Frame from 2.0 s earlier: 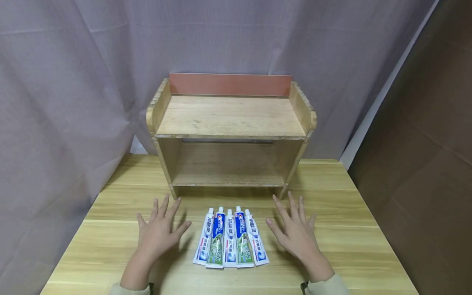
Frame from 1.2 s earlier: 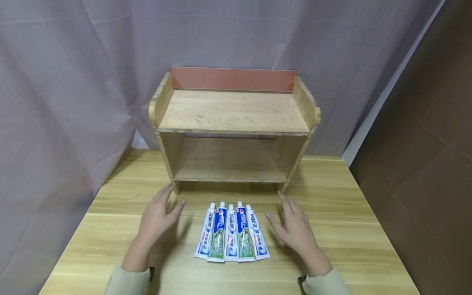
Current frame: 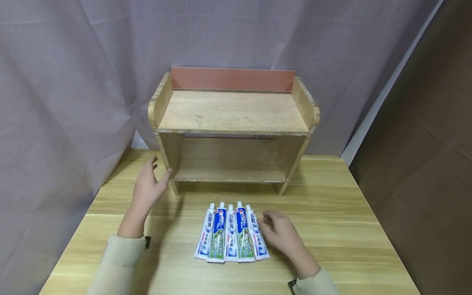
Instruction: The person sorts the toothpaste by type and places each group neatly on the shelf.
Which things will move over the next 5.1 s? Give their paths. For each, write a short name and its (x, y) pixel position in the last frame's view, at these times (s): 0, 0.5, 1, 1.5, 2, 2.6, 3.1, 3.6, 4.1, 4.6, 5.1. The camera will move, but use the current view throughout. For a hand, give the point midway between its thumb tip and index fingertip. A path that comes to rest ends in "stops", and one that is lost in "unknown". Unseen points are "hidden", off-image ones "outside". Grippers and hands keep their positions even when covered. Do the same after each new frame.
white toothpaste tube: (256, 234) (256, 234) (256, 234) (256, 234) (256, 233) (257, 232) (256, 231) (257, 229) (257, 227) (258, 224) (259, 222)
left hand: (171, 161) (173, 158) (177, 156) stops
right hand: (268, 216) (265, 221) (262, 226) (262, 227) (262, 228) (263, 226) (263, 225) (263, 222) (263, 221) (265, 218) (265, 216)

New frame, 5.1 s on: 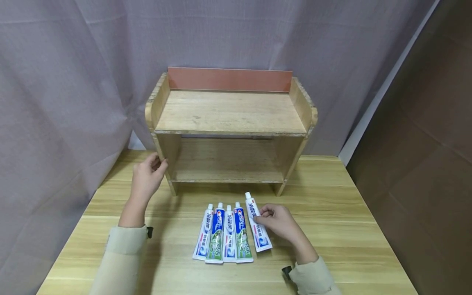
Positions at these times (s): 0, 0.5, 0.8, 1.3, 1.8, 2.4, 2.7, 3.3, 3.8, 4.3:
white toothpaste tube: (257, 223) (257, 221) (257, 219) (256, 210) (257, 206) (260, 198) (261, 193) (265, 186) (265, 178) (266, 171)
right hand: (264, 217) (263, 215) (263, 213) (263, 205) (264, 201) (266, 193) (268, 189) (272, 183) (273, 175) (274, 169)

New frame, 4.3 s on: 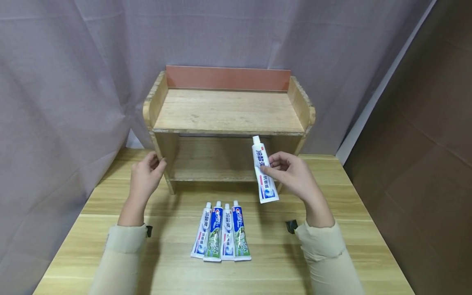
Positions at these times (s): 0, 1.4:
white toothpaste tube: (264, 170) (267, 156)
right hand: (272, 168) (275, 153)

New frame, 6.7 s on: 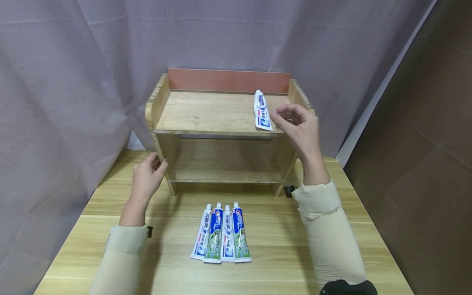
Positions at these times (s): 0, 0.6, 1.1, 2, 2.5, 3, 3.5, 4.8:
right hand: (283, 114) (284, 118) (286, 127) (281, 155) (279, 170) (277, 176) (270, 186) (252, 214)

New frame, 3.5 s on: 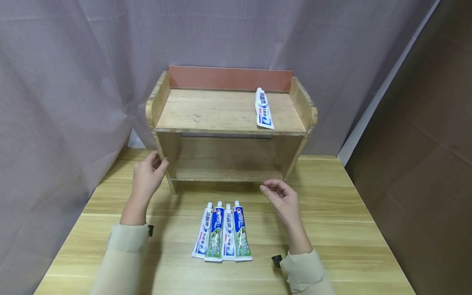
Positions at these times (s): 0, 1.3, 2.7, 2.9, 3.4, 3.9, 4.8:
right hand: (271, 185) (253, 213) (249, 225) (249, 225) (248, 227) stops

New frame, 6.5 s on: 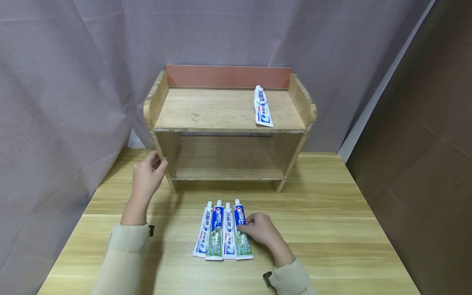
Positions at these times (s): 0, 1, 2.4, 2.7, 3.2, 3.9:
blue and green toothpaste tube: (242, 230) (244, 226) (246, 217) (247, 215) (247, 213) (247, 208)
right hand: (249, 228) (251, 223) (254, 215) (254, 213) (254, 210) (255, 206)

